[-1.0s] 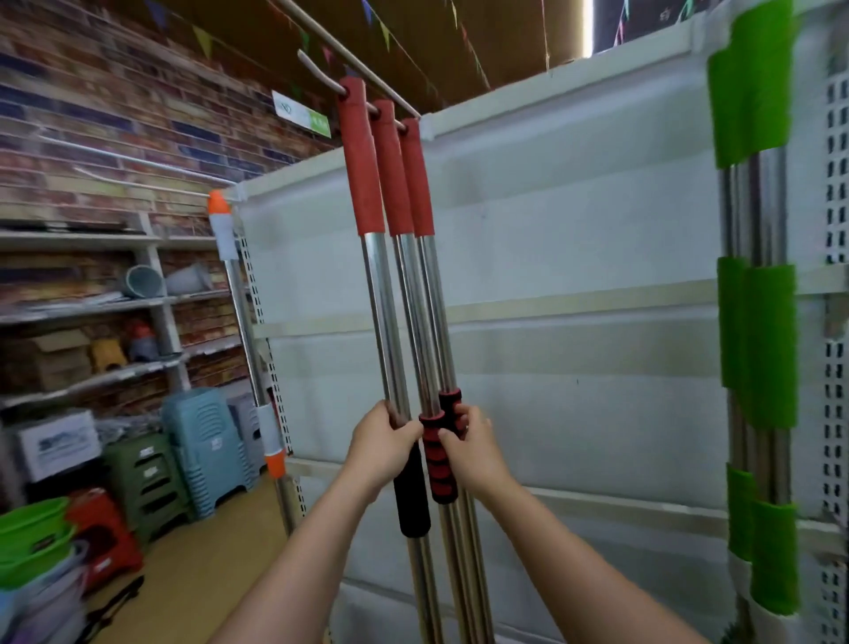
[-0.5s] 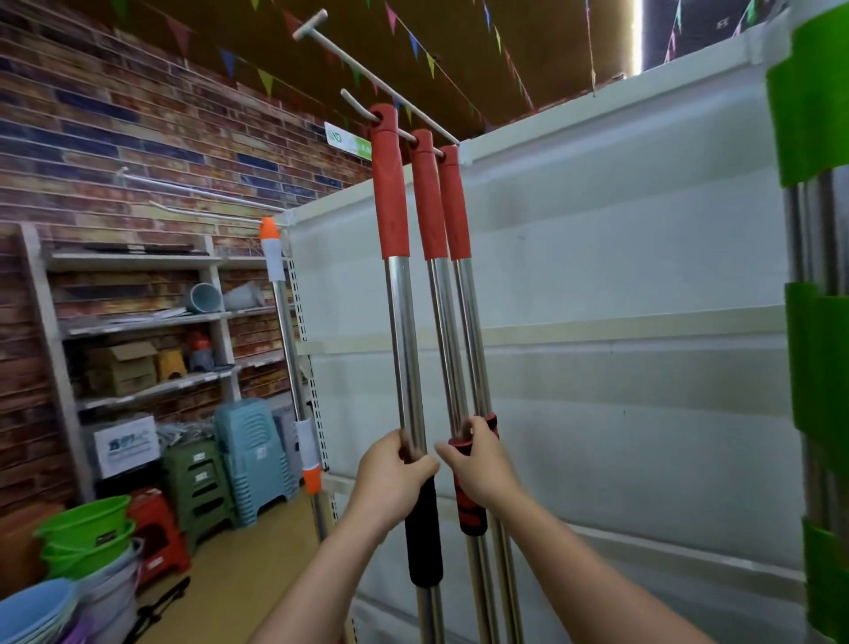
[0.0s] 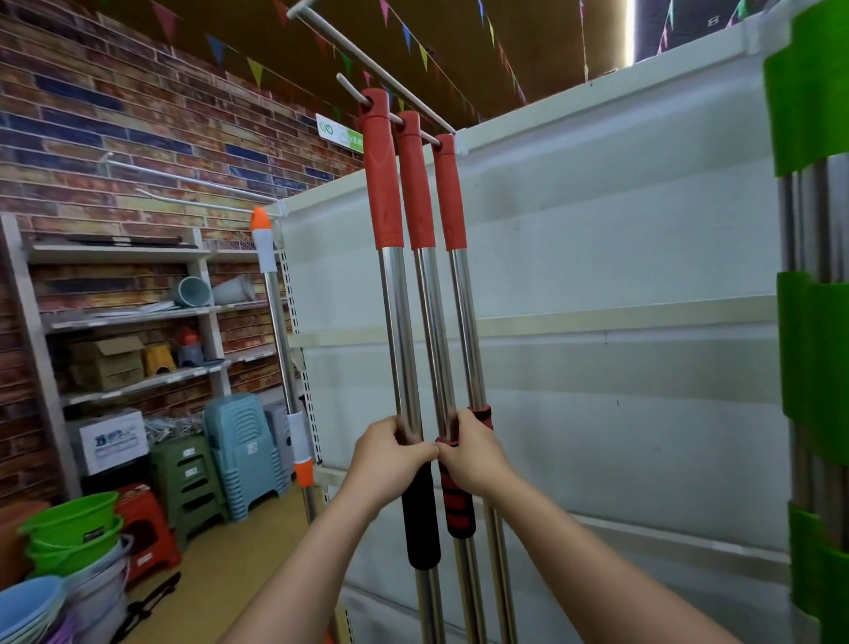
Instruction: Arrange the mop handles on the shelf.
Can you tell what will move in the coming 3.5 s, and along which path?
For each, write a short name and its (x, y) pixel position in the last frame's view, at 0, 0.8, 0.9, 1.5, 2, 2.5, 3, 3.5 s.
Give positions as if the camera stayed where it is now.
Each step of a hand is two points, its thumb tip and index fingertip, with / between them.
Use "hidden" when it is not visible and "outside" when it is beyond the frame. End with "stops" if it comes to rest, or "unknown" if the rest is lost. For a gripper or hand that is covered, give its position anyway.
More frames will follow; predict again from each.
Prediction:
left hand: (437, 442)/(417, 444) (449, 438)/(423, 446) (452, 438)/(425, 445) (456, 440)/(430, 447) (541, 453)/(503, 463) outside/(789, 457) outside/(792, 403) (845, 473)/(796, 418)
right hand: (430, 437)/(442, 426) (435, 409)/(446, 424) (435, 407)/(447, 422) (441, 401)/(449, 413) (523, 421)/(528, 427) outside (809, 402)/(795, 388) (796, 382)/(781, 392)

